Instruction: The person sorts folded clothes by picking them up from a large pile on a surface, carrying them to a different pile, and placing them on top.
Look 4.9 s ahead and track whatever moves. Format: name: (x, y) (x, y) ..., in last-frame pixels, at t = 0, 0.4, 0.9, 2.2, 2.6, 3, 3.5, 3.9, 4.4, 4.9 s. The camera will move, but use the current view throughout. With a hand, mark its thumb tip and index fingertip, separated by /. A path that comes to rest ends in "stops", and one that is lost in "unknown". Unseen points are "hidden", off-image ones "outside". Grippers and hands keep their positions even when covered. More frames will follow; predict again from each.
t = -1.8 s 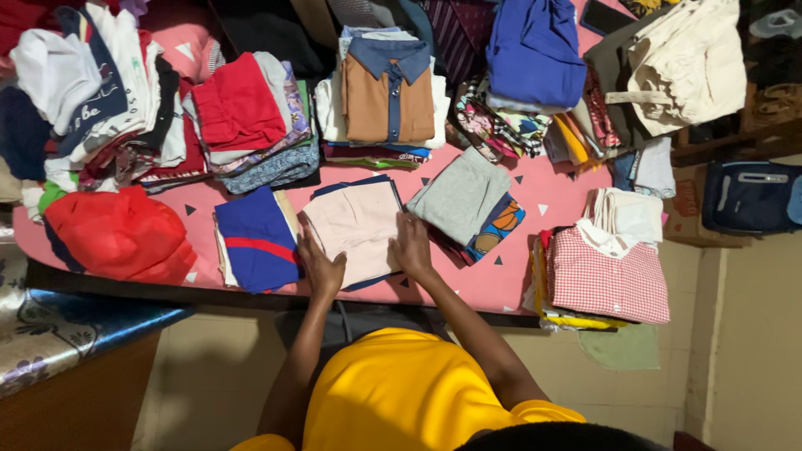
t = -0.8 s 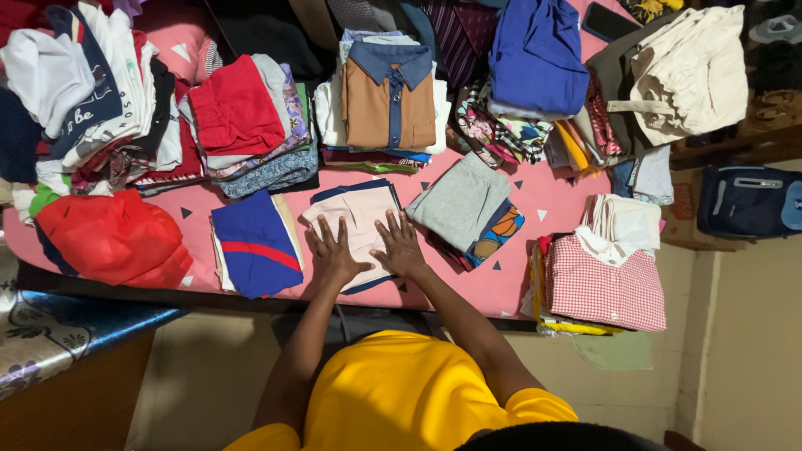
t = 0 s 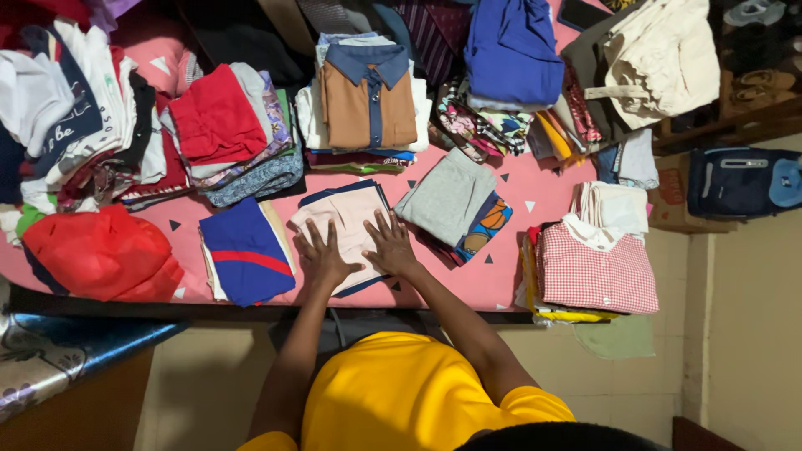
grey folded shorts: (447, 197) (447, 197) (447, 197) (449, 190) (448, 189) (468, 175) (540, 188) (551, 192) (548, 187) (550, 182)
navy folded shorts with button pocket: hidden hidden hidden hidden hidden (452, 202) (452, 202) (466, 191) (474, 183) (467, 183)
left hand: (366, 269)/(330, 220) (372, 265)/(342, 222) (377, 263)/(361, 226) (374, 264)/(360, 229) (374, 266)/(359, 231) (393, 255)/(378, 223) (429, 212)/(424, 220) (437, 199)/(428, 206) (454, 201)/(438, 202) (446, 204)/(436, 199)
right hand: (363, 254)/(367, 221) (392, 245)/(397, 217) (433, 234)/(438, 205) (431, 229)/(439, 200) (433, 225)/(440, 199) (461, 201)/(469, 187) (559, 206)/(551, 197) (572, 211)/(563, 200) (567, 207)/(560, 196) (574, 203)/(568, 191)

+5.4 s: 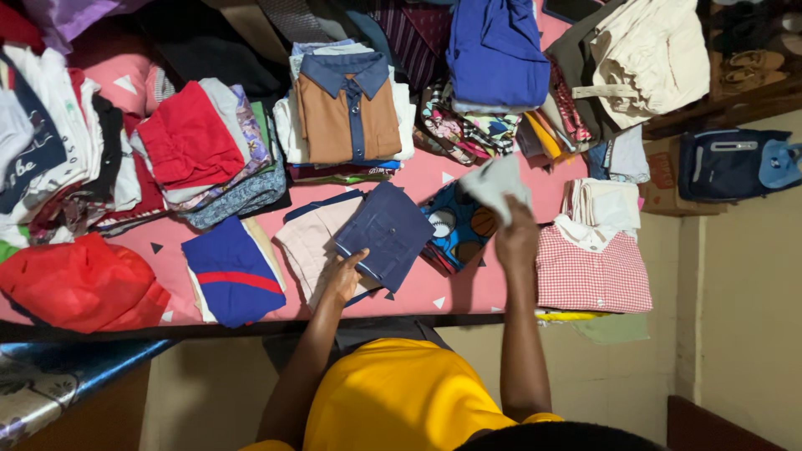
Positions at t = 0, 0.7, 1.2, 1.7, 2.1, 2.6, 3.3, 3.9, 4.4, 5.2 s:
grey folded shorts: (497, 187) (456, 248) (456, 248) (456, 248) (456, 248) (456, 248) (456, 248) (456, 248) hidden hidden
navy folded shorts with button pocket: (383, 234) (368, 245) (366, 260) (400, 269) (394, 281) (414, 374) outside outside outside outside
left hand: (367, 252)/(363, 240) (357, 260)/(357, 244) (355, 271)/(351, 260) (378, 279)/(354, 247) (398, 313)/(384, 258) (373, 303)/(392, 301) outside outside outside outside
right hand: (498, 216)/(506, 200) (425, 245)/(425, 236) (388, 260)/(383, 248) (413, 263)/(414, 245) (381, 294)/(396, 262) (381, 360)/(401, 337) outside outside outside outside

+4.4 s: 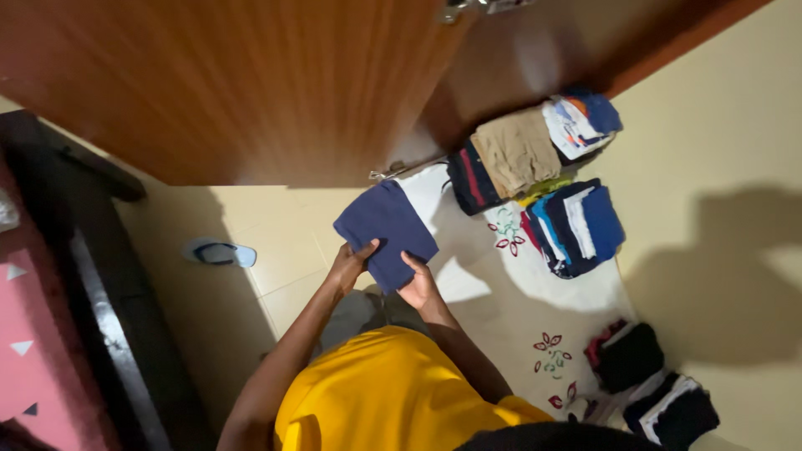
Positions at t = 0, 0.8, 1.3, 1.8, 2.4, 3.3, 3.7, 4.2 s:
navy folded shorts with button pocket: (386, 234) (532, 217) (621, 182) (618, 133) (581, 131) (579, 121) stops
left hand: (375, 241)/(379, 238) (454, 234)/(460, 225) (465, 233)/(470, 224) (463, 235)/(468, 228) (470, 235)/(474, 227) (473, 237)/(476, 228) (469, 239)/(472, 232) (467, 240)/(471, 233)
right hand: (405, 252)/(389, 245) (520, 246)/(514, 237) (601, 217)/(597, 207) (610, 171)/(602, 162) (578, 151)/(575, 152) (551, 153)/(579, 134) (532, 166)/(550, 136) (537, 165)/(554, 136)

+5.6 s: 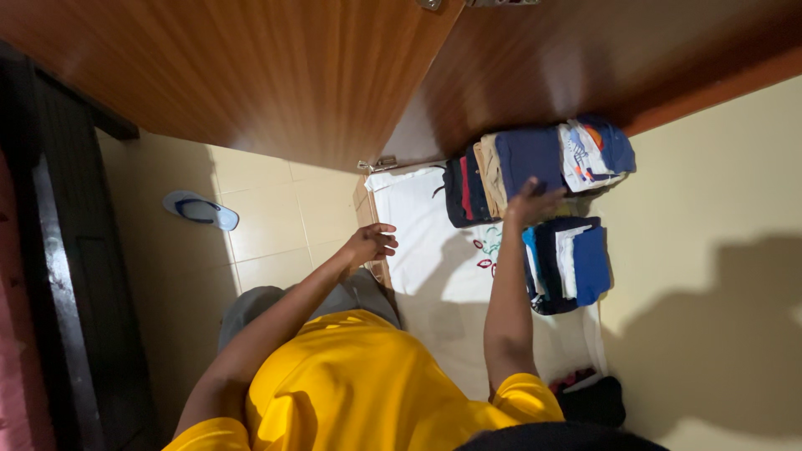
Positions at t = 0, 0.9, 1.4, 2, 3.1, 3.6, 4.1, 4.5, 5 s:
left hand: (382, 245)/(394, 232) (384, 232)/(392, 223) (370, 222)/(379, 214) (287, 211)/(293, 198) (57, 269)/(69, 245) outside outside outside outside
right hand: (519, 172)/(558, 173) (536, 181)/(516, 174) (506, 184)/(522, 189) (394, 206)/(416, 193) (136, 282)/(154, 242) (6, 308)/(8, 268) outside outside outside

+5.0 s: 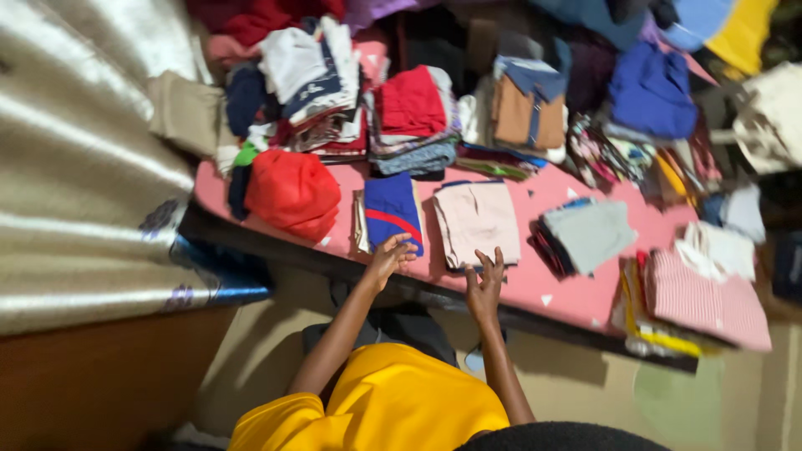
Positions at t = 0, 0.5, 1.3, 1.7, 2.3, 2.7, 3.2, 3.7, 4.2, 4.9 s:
beige folded shorts: (186, 110) (186, 110) (186, 110) (186, 110) (186, 110) (189, 153) (193, 160) (218, 165) (220, 168) (200, 157)
dark blue folded trousers: hidden hidden hidden hidden hidden hidden hidden (188, 168) (188, 168) (185, 148)
left hand: (406, 244)/(410, 237) (419, 230)/(419, 224) (363, 207)/(362, 201) (322, 203)/(322, 196) (265, 188)/(246, 194) (224, 173)/(181, 176) (216, 180)/(195, 181) (248, 193)/(232, 185) (263, 195)/(243, 189) (214, 173)/(198, 157)
right hand: (468, 267)/(476, 253) (469, 240)/(471, 224) (429, 210)/(428, 191) (387, 199)/(381, 179) (337, 192)/(327, 172) (332, 198)/(319, 179) (331, 197)/(321, 178) (311, 200)/(299, 182) (254, 195)/(223, 189) (245, 191)/(224, 189)

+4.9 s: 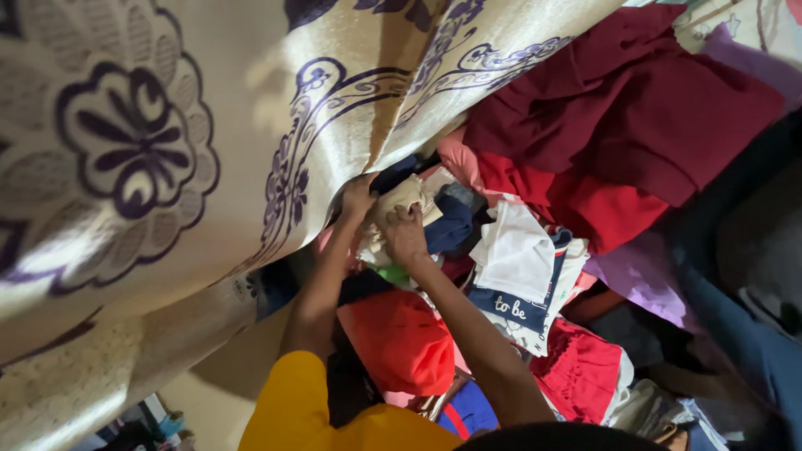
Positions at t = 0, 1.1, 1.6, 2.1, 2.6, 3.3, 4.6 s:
beige folded shorts: (403, 210) (407, 202) (417, 227) (473, 294) (550, 386) outside outside
dark blue folded trousers: (392, 174) (393, 167) (412, 175) (473, 223) (630, 358) (596, 448) outside
left hand: (377, 186)/(381, 165) (376, 179)/(374, 172) (378, 195)/(372, 189) (400, 223)/(394, 219) (503, 299)/(508, 287) (513, 379)/(521, 365) (514, 444)/(525, 413)
right hand: (389, 236)/(377, 218) (385, 226)/(379, 214) (406, 249)/(396, 234) (462, 320)/(454, 302) (541, 412)/(548, 398) outside outside/(524, 449)

